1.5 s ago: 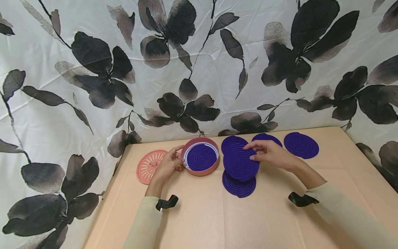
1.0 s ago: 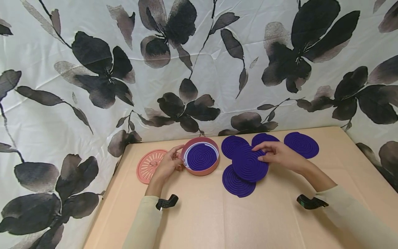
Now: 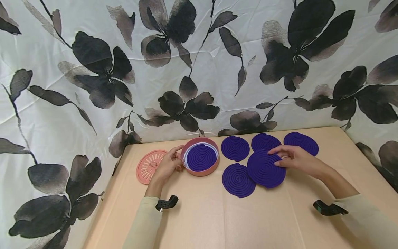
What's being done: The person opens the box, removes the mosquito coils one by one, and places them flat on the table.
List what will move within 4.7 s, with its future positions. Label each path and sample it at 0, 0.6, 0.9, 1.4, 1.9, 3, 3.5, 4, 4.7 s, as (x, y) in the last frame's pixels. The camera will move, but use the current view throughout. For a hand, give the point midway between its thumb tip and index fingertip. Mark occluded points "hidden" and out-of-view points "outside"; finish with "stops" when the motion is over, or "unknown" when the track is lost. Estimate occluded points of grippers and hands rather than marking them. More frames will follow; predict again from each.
purple mosquito coil: (266, 169) (268, 170) (271, 170) (273, 170) (274, 175) (275, 176) (276, 173) stops
right hand: (273, 160) (277, 162) (279, 162) (281, 163) (282, 166) (286, 168) (286, 165) (283, 159) (268, 152)

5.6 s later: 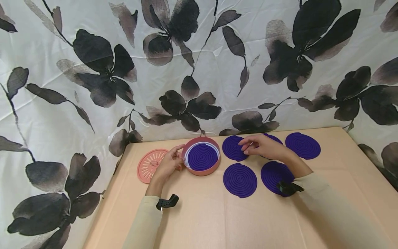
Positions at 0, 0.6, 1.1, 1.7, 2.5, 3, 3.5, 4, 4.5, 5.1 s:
right hand: (242, 149) (228, 144) (216, 146) (206, 147) (201, 146) (200, 146) (201, 142) (203, 146) (204, 147) (206, 144)

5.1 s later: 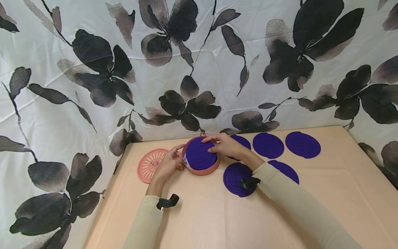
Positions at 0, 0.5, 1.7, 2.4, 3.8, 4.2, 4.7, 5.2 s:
purple mosquito coil: (201, 154) (206, 151) (231, 150) (244, 154) (273, 157) (281, 159) (291, 164) (300, 172)
right hand: (204, 147) (210, 143) (235, 141) (248, 144) (279, 148) (287, 150) (299, 154) (309, 161)

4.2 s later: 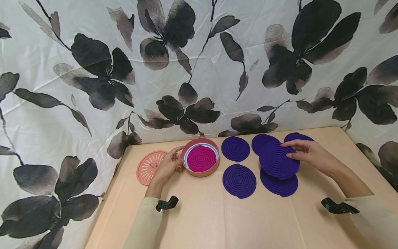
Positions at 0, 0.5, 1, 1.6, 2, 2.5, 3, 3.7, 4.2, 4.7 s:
purple mosquito coil: (279, 160) (292, 168) (299, 178) (310, 177) (316, 176) (323, 182) (326, 187) stops
right hand: (285, 151) (297, 154) (306, 162) (317, 161) (322, 161) (328, 165) (329, 170) (331, 174) (332, 174) (333, 166)

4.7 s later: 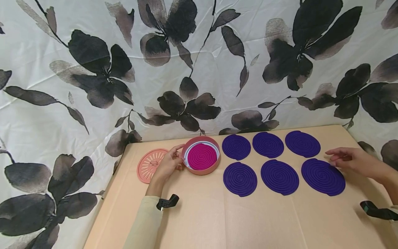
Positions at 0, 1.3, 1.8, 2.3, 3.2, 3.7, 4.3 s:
right hand: (331, 159) (296, 145) (281, 137) (268, 142) (242, 148) (228, 143) (212, 145)

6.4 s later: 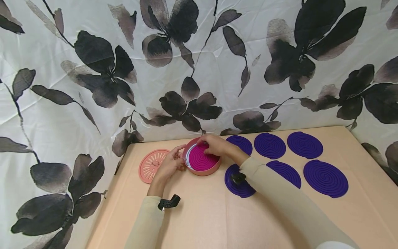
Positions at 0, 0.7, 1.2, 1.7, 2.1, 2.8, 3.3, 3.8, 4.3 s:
magenta mosquito coil: (204, 157) (202, 159) (202, 156) (202, 155) (200, 159) (202, 155) (208, 149) (214, 149) (219, 158)
right hand: (199, 149) (199, 149) (204, 153) (204, 151) (202, 154) (205, 148) (211, 142) (218, 144) (223, 152)

